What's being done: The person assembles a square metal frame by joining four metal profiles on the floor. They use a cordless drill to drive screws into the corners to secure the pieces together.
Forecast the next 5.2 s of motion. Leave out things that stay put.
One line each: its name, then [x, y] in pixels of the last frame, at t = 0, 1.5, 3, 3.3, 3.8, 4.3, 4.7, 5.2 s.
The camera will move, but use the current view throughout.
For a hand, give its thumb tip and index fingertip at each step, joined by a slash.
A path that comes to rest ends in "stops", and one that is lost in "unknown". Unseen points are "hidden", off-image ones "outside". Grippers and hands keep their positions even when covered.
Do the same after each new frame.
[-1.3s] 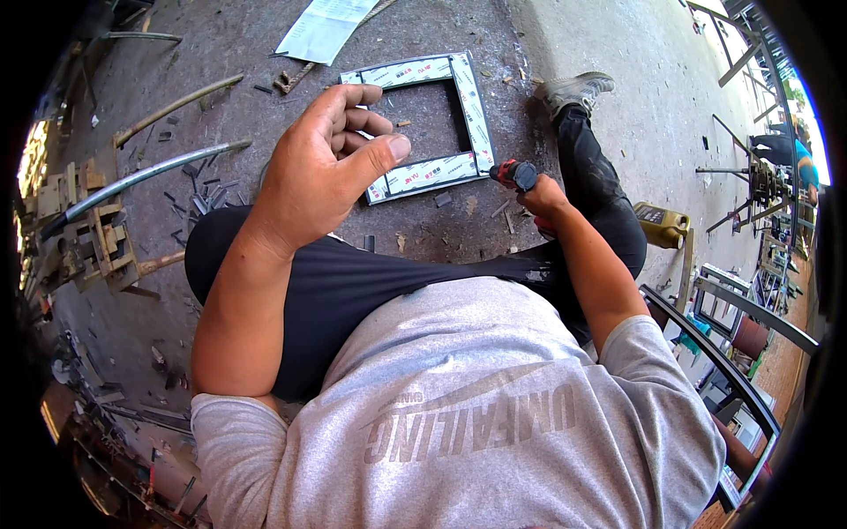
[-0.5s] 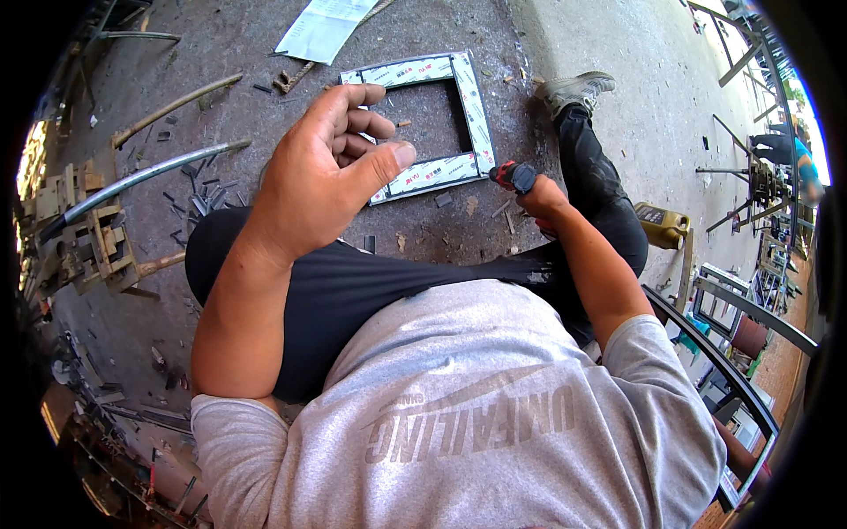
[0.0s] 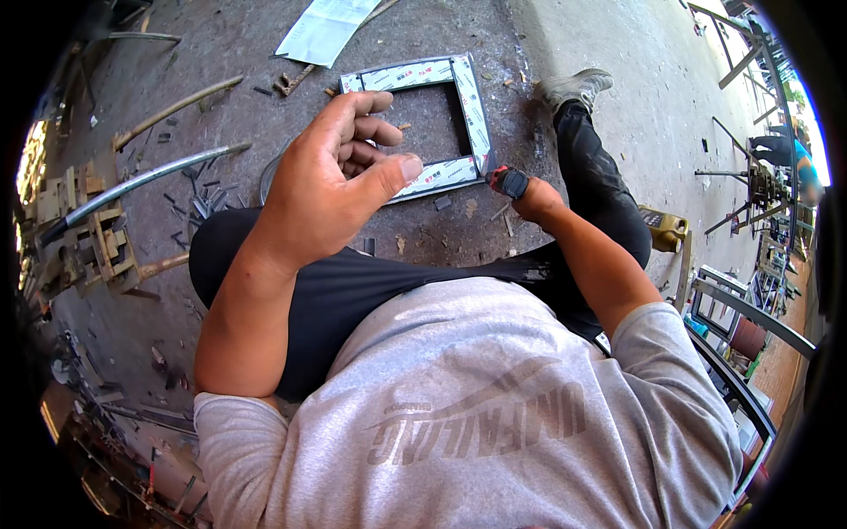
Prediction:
red and black cordless drill: [510, 183] [499, 169] [421, 225] [426, 235] [442, 241] [461, 238] [474, 200] [509, 179]
small screw: hidden hidden hidden hidden [349, 176] [372, 179] hidden hidden
left hand: [416, 167]/[386, 106] [249, 182]/[251, 182] [229, 181]/[232, 178] [215, 173]/[218, 168] [347, 148]/[345, 166] [369, 152]/[366, 173] [406, 153]/[399, 160] [403, 135]/[388, 122]
right hand: [519, 199]/[522, 195] [488, 190]/[489, 179] [445, 244]/[433, 213] [450, 251]/[436, 218] [439, 267]/[438, 219] [452, 265]/[448, 225] [471, 226]/[472, 191] [518, 204]/[520, 192]

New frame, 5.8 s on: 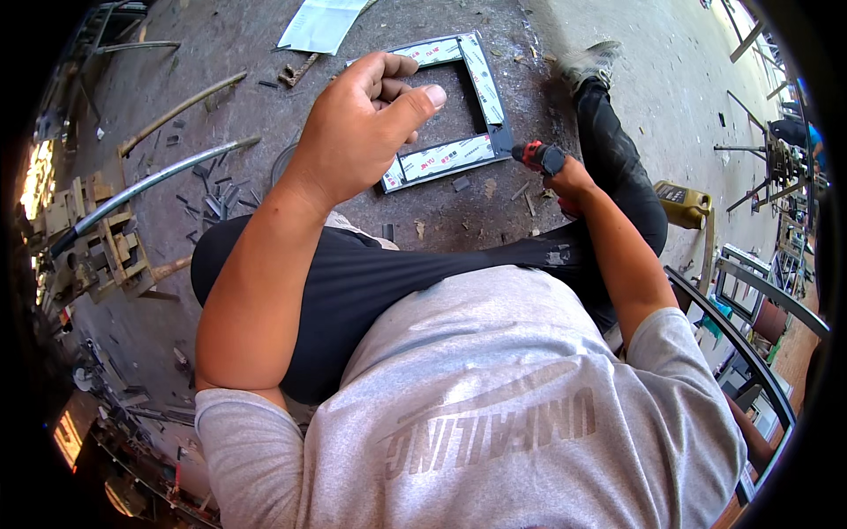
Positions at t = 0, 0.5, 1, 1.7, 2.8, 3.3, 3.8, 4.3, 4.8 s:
red and black cordless drill: [540, 157] [538, 159] [537, 159] [527, 156] [523, 153] [519, 152] [537, 125] [454, 170] [274, 96]
left hand: [437, 93]/[412, 77] [445, 93]/[418, 67] [450, 98]/[419, 67] [458, 106]/[430, 71] [408, 80]/[382, 49] [408, 84]/[376, 56] [405, 107]/[383, 73] [439, 201]/[438, 155] [266, 124]/[247, 98]
right hand: [547, 180]/[549, 173] [545, 181]/[547, 174] [544, 182]/[546, 174] [540, 174]/[538, 170] [536, 172]/[534, 171] [533, 171]/[532, 172] [529, 150]/[529, 123] [455, 206]/[444, 169] [468, 161]/[469, 140]

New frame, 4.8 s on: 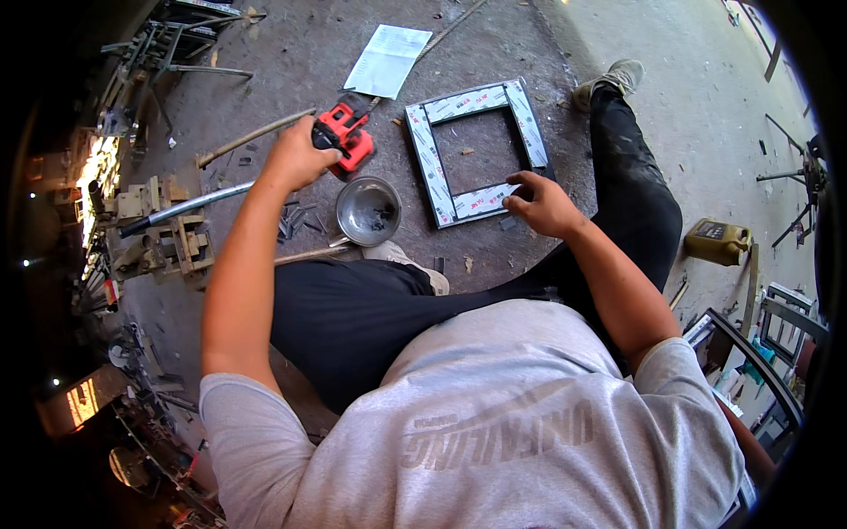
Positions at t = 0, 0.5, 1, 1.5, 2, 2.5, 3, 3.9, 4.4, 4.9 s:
red and black cordless drill: [341, 135] [317, 170] stops
left hand: [334, 159]/[318, 135] [309, 191]/[299, 174] [284, 185]/[270, 159] [308, 214]/[302, 183] [319, 189]/[312, 152] [317, 191]/[310, 154] [308, 200]/[301, 165] [323, 203]/[317, 165] [319, 205]/[315, 170] [320, 208]/[316, 175]
right hand: [507, 201]/[511, 183] [505, 217]/[511, 205] [409, 273]/[411, 272] [371, 287]/[371, 283] [379, 284]/[374, 282] [384, 282]/[380, 278] [388, 283]/[383, 279] [382, 286]/[380, 288] [378, 280]/[376, 280] [376, 281]/[377, 279]

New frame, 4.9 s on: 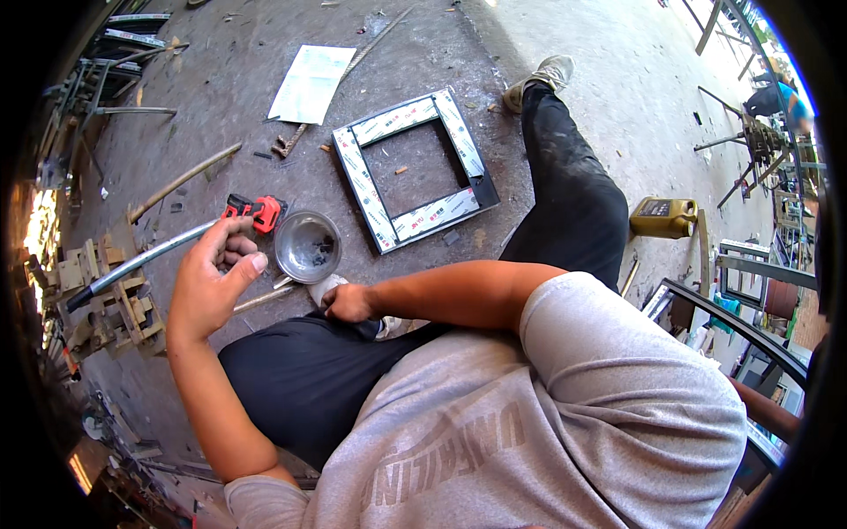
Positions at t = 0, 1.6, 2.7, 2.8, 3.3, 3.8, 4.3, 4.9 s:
square metal frame: [414, 168] [403, 175] [392, 184] [392, 183] [403, 182] stops
left hand: [260, 263]/[251, 225] [262, 255]/[252, 231] [258, 262]/[246, 249] [257, 261]/[245, 249] [261, 253]/[248, 241] stops
right hand: [329, 319]/[329, 317] [428, 236]/[426, 209] [415, 178]/[405, 178] [416, 178]/[406, 177] [435, 175]/[419, 168] stops

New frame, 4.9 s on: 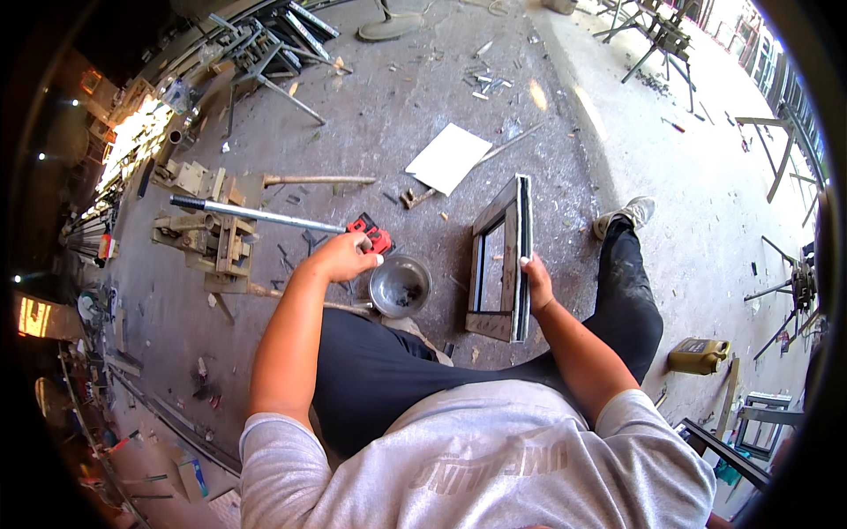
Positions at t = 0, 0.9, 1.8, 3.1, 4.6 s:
square metal frame: [502, 261] [496, 261] [453, 258] [465, 255] [464, 254]
left hand: [378, 261]/[368, 251] [385, 252]/[370, 242] [447, 264]/[415, 252] [464, 240]/[437, 243] [465, 253]/[439, 244]
right hand: [526, 261]/[516, 256] [517, 248]/[517, 254] [558, 238]/[559, 219] [623, 252]/[620, 242] [616, 250]/[614, 241]

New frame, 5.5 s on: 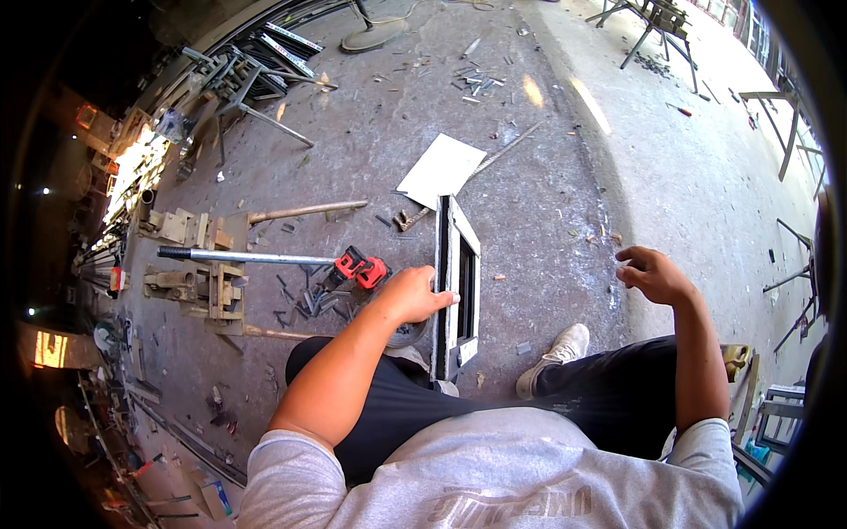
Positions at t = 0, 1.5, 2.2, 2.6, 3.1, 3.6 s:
left hand: [455, 299]/[428, 285] [440, 281]/[427, 285] stops

